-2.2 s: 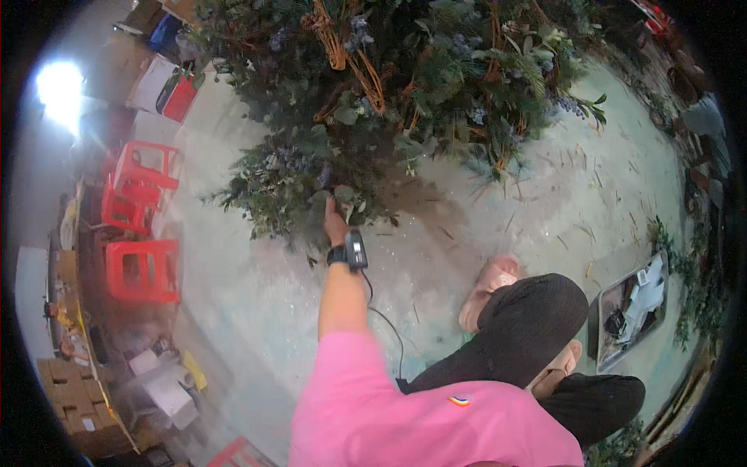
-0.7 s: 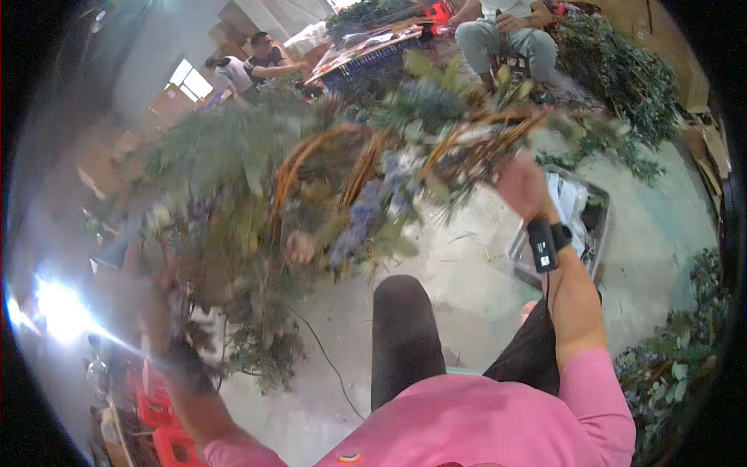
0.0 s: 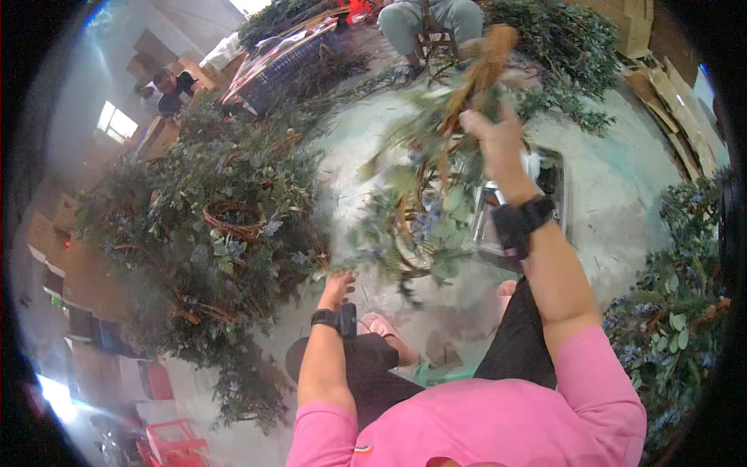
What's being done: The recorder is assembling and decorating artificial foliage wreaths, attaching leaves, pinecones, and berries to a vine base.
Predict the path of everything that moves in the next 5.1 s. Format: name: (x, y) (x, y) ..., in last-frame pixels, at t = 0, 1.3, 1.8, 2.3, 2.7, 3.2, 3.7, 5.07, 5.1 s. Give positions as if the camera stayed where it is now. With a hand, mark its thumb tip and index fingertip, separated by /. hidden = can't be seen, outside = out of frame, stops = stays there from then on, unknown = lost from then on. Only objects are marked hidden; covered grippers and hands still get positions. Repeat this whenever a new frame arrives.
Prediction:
vine wreath with foliage, pinecones and blue berries: (430, 175) (369, 245) (327, 264) (304, 257) (316, 244) (317, 242) (340, 227) (337, 240) (338, 240)
left hand: (346, 275)/(349, 275) (301, 248)/(286, 228) (273, 240)/(261, 233) (265, 231)/(253, 216) (267, 215)/(264, 196) (275, 212)/(260, 196) (297, 188)/(279, 187) (300, 202)/(274, 206) (300, 201)/(274, 204)
right hand: (462, 124)/(472, 105) (336, 242)/(346, 221) (384, 205)/(383, 201) (384, 254)/(372, 242) (385, 260)/(375, 252) (378, 264)/(369, 251) (505, 92)/(500, 93) (523, 212)/(524, 216) (523, 214)/(524, 218)

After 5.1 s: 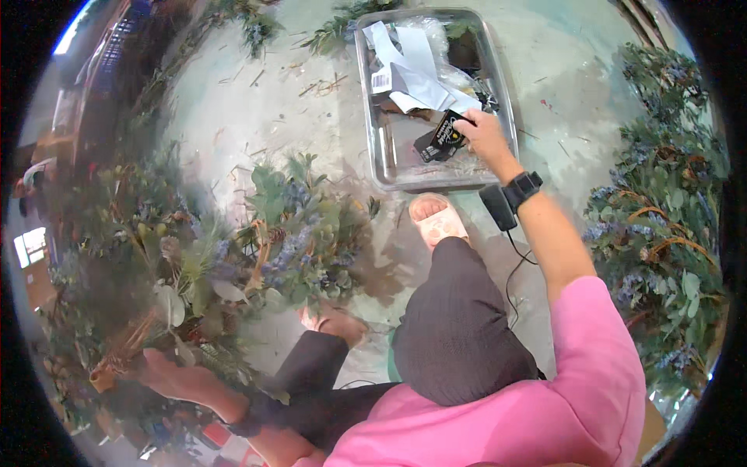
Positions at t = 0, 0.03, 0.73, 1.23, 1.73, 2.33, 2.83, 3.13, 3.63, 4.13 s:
vine wreath with foliage, pinecones and blue berries: (228, 274) (228, 274) (210, 269) stops
black printed hang tag: (451, 130) (452, 132) (405, 238) (374, 255) (331, 284) (289, 333) (267, 410) (279, 410) (287, 419) (284, 386)
thin gold twist tie: hidden hidden hidden hidden hidden hidden (283, 401) (273, 413) (278, 415) hidden
left hand: (144, 343)/(135, 341) (142, 346)/(133, 342) (397, 242)/(393, 244) (370, 259)/(372, 262) (329, 287)/(333, 282) (286, 347)/(268, 313) (257, 420)/(229, 379) (264, 421)/(241, 378) (276, 418)/(253, 382) (287, 385)/(274, 359)
right hand: (458, 124)/(461, 126) (459, 127)/(461, 130) (413, 224)/(414, 230) (466, 159)/(465, 158) (495, 126)/(492, 127) (399, 279)/(377, 268) (294, 405)/(292, 401) (283, 418)/(283, 413) (289, 420)/(290, 416) (286, 395)/(288, 394)

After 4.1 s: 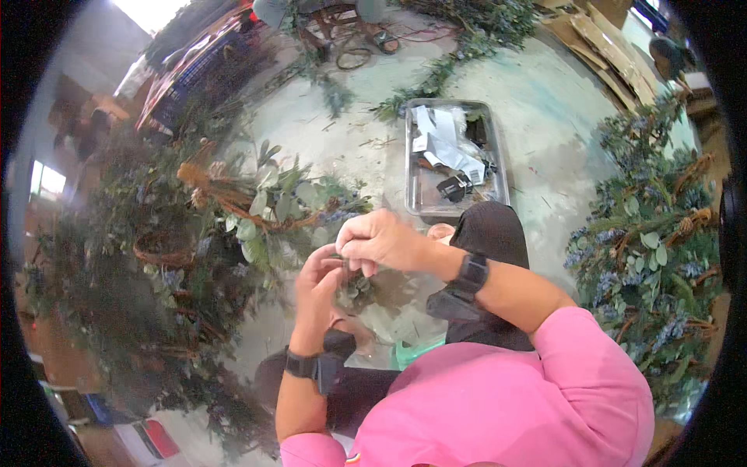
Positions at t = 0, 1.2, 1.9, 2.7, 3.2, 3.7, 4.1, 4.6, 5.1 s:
vine wreath with foliage, pinecones and blue berries: (280, 208) (280, 208) (280, 208) (280, 208) (280, 208) (271, 216) (261, 231) (255, 247) (269, 243)
black printed hang tag: (340, 259) hidden hidden hidden (350, 265) (339, 242) (332, 228) (320, 240) (314, 259)
left hand: (338, 267)/(335, 247) (307, 263)/(306, 273) (313, 260)/(312, 266) (312, 241)/(312, 248) (302, 236)/(302, 241) (307, 246)/(292, 221) (277, 240)/(266, 222) (266, 270)/(261, 264) (283, 263)/(274, 264)
right hand: (347, 250)/(346, 255) (344, 261)/(343, 265) (316, 256)/(319, 264) (330, 234)/(328, 241) (325, 243)/(325, 251) (314, 209)/(311, 213) (297, 228)/(295, 230) (281, 244)/(280, 246) (275, 255)/(275, 259)

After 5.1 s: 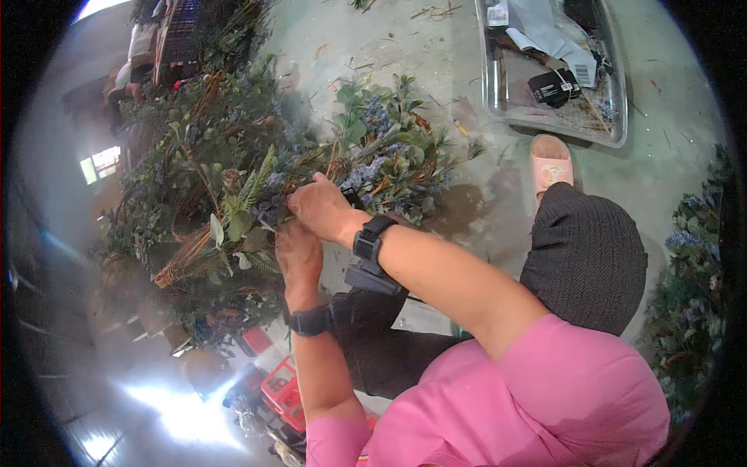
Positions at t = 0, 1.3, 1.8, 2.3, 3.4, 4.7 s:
left hand: (310, 223)/(302, 222) (318, 204)/(318, 202) (309, 191)/(309, 198) (306, 192)/(301, 195) (312, 196)/(312, 195) (309, 209)/(308, 192)
right hand: (303, 209)/(305, 212) (318, 182)/(317, 180) (318, 185)/(318, 178) (318, 184)/(321, 183) (319, 186)/(322, 195) (319, 181)/(323, 186)

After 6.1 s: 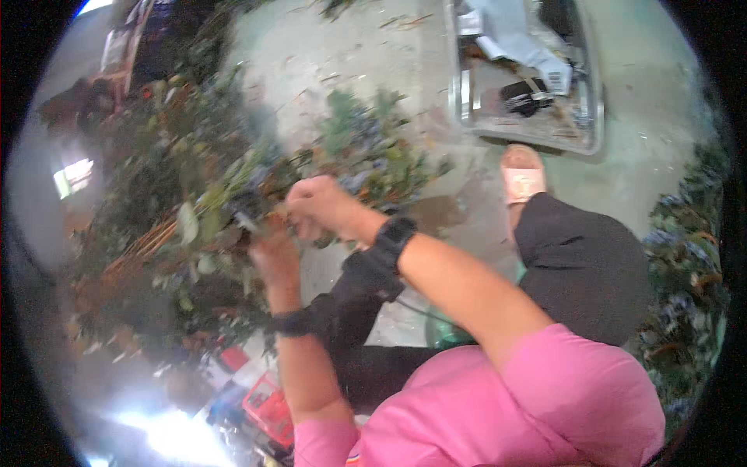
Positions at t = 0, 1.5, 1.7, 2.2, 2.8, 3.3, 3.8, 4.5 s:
left hand: (275, 225)/(274, 215) (281, 215)/(284, 209) (284, 216)/(286, 209) (287, 222)/(287, 213) (288, 219)/(287, 214) (289, 212)/(289, 205) stops

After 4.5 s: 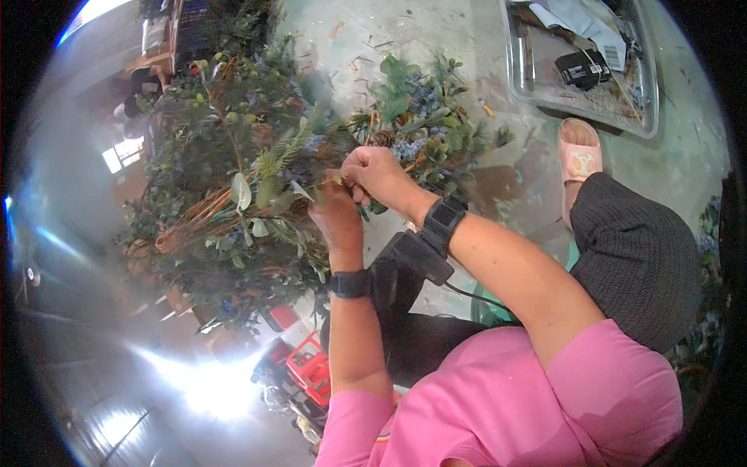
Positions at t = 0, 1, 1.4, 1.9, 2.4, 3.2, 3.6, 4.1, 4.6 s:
vine wreath with foliage, pinecones and blue berries: (313, 167) (318, 177) (315, 178) (313, 173) (311, 176) (310, 179) (310, 178) (314, 178) (316, 186)
black printed hang tag: hidden hidden (357, 209) (360, 213) (359, 205) (370, 206) (368, 211) (365, 213) (372, 226)
thin gold twist tie: hidden (351, 175) (347, 175) (343, 174) (346, 172) (356, 174) (356, 178) (359, 182) (364, 187)
left hand: (340, 179)/(340, 175) (349, 195)/(350, 183) (335, 183)/(335, 198) (336, 181)/(335, 182) (342, 187)/(336, 175) (343, 184)/(341, 196) (343, 191)/(342, 189) (346, 203)/(338, 195) (348, 210)/(345, 205)
right hand: (347, 169)/(348, 178) (353, 160)/(355, 172) (360, 170)/(359, 172) (350, 185)/(353, 177) (350, 183)/(355, 178) (349, 175)/(356, 174) (343, 181)/(345, 179) (342, 180)/(340, 182) (345, 198)/(343, 199)

